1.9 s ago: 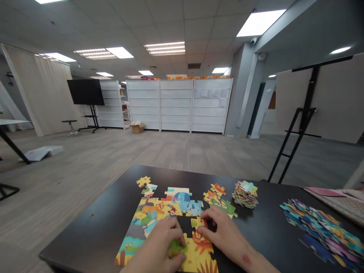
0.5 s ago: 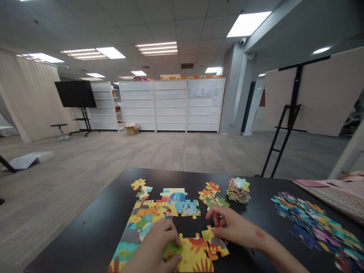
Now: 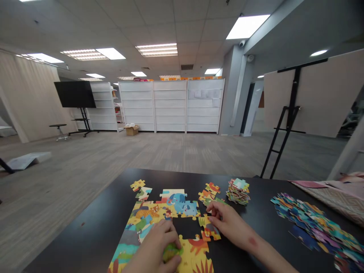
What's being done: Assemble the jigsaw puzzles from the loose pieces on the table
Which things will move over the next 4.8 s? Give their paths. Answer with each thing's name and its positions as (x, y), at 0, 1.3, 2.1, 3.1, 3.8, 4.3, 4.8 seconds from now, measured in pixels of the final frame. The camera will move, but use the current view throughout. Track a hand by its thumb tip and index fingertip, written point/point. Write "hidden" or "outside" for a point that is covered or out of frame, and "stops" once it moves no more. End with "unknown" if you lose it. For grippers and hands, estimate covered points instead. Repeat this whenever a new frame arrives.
yellow-orange lion cub puzzle piece: (209, 227) (205, 225) (214, 224) (215, 239) (210, 233) (202, 228) (195, 229)
right hand: (212, 218)/(208, 215) (212, 216)/(206, 216) (216, 215)/(208, 209) (223, 260)/(205, 227) (214, 248)/(203, 227) (205, 241)/(198, 223) (208, 243)/(196, 220)

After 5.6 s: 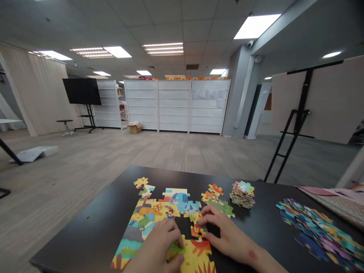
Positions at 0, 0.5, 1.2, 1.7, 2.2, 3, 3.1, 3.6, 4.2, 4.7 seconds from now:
yellow-orange lion cub puzzle piece: (197, 225) (197, 228) (197, 228) (204, 223) (224, 234) (224, 234) (224, 234) (224, 234) (225, 234) (220, 234)
red-orange lion face puzzle piece: (216, 190) (216, 190) (216, 190) (216, 190) (216, 190) (216, 192) (216, 192) (200, 224) (202, 230) (202, 232)
left hand: (173, 261)/(181, 252) (174, 261)/(182, 251) (184, 260)/(198, 245) (181, 244)/(192, 224) (154, 197)/(158, 189) (188, 226)/(193, 217) (190, 229)/(195, 221) (191, 238)/(194, 211) (194, 232)/(199, 229) (193, 234)/(202, 231)
right hand: (209, 235)/(200, 227) (208, 236)/(200, 233) (208, 236)/(202, 233) (210, 220)/(208, 220) (228, 201)/(220, 199) unknown

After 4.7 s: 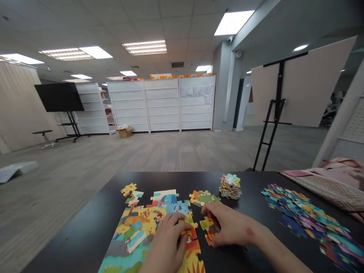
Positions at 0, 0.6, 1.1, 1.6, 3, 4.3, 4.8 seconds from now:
yellow-orange lion cub puzzle piece: (209, 230) (199, 225) (200, 225) (197, 224) (201, 230) stops
yellow lion body puzzle piece: (196, 197) (196, 197) (196, 197) (196, 197) (209, 220) (210, 235) (213, 236)
left hand: (182, 235)/(191, 230) (183, 237)/(193, 236) (185, 245)/(193, 236) (186, 250)/(194, 239) (185, 251)/(194, 237) (182, 248)/(195, 234) (184, 258)/(195, 225)
right hand: (216, 246)/(205, 218) (203, 241)/(195, 220) (204, 242)/(196, 222) (204, 229)/(195, 216) (216, 235)/(206, 219) (216, 256)/(204, 229) (221, 256)/(208, 230)

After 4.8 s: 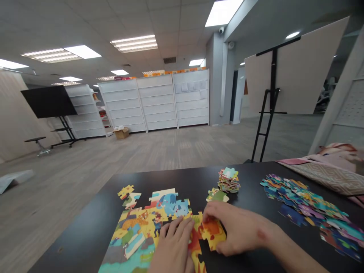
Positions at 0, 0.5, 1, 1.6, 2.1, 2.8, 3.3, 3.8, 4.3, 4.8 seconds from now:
yellow lion body puzzle piece: (213, 232) (210, 253) stops
blue, green and cream puzzle piece: (133, 242) (133, 242) (133, 242) (133, 242) (134, 237) (149, 230) (169, 228) (173, 235) (185, 212) (193, 191)
green treetop corner puzzle piece: (217, 196) (217, 196) (215, 198) (213, 199) (211, 200) (210, 201) (211, 201) (214, 200) stops
left hand: (185, 257)/(195, 223) (187, 258)/(196, 223) (200, 260)/(199, 233) (162, 228)/(167, 211) (129, 253)/(129, 230) (141, 246)/(148, 216) (162, 247)/(169, 216) (165, 237)/(167, 223) (167, 230)/(171, 213) (169, 235)/(169, 209)
right hand: (221, 253)/(207, 228) outside/(209, 253) (215, 205)/(202, 201) (214, 205)/(208, 197) (210, 205)/(205, 198) (211, 205)/(205, 198) (212, 206)/(205, 199) (203, 206)/(198, 200) (186, 217)/(187, 210) (195, 188)/(193, 183)

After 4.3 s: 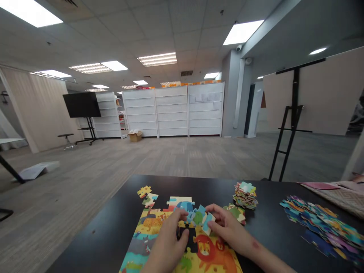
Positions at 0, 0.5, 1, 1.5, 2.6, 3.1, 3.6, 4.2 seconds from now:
blue, green and cream puzzle piece: (202, 219) (209, 200) (197, 200) (198, 202) (199, 205) stops
cream, green and red puzzle piece: (150, 200) (150, 200) (150, 200) (150, 200) (150, 198) (166, 194) (163, 202) (167, 204)
left hand: (185, 232)/(189, 217) (186, 238)/(185, 214) (187, 242)/(187, 216) (188, 243)/(188, 218) (189, 225)/(190, 216) (189, 226)/(192, 216) (191, 245)/(187, 219) (147, 195)/(148, 186)
right hand: (204, 222)/(204, 216) (212, 197)/(209, 193) (195, 193)/(191, 195) (197, 201)/(194, 199) (152, 202)/(156, 198) (166, 190)/(166, 188) (169, 200)/(166, 199) (221, 187)/(213, 188)

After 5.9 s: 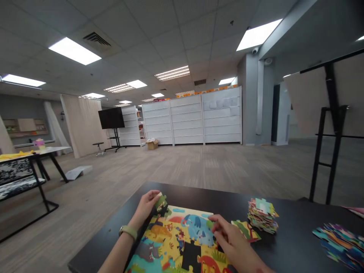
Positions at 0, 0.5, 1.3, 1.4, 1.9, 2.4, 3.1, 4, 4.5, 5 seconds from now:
small yellow puzzle piece: hidden hidden hidden hidden hidden (178, 239) (202, 234) (191, 255) (194, 259) (194, 259)
green treetop corner puzzle piece: (161, 204) (161, 205) (163, 212) stops
left hand: (163, 193)/(163, 190) (164, 199)/(164, 195) (164, 208)/(166, 207) (164, 212)/(165, 212) (165, 256)/(163, 235) (174, 256)/(179, 234) (200, 230)/(202, 231) (189, 242)/(190, 242) (189, 258)/(196, 245) (192, 269)/(200, 262)
right hand: (214, 231)/(207, 222) (213, 234)/(209, 235) (215, 234)/(210, 237) (214, 234)/(210, 237) (216, 233)/(210, 237) (231, 214)/(225, 215) (211, 240)/(209, 229) (212, 242)/(207, 231) (239, 210)/(230, 207) (249, 240)/(236, 223)

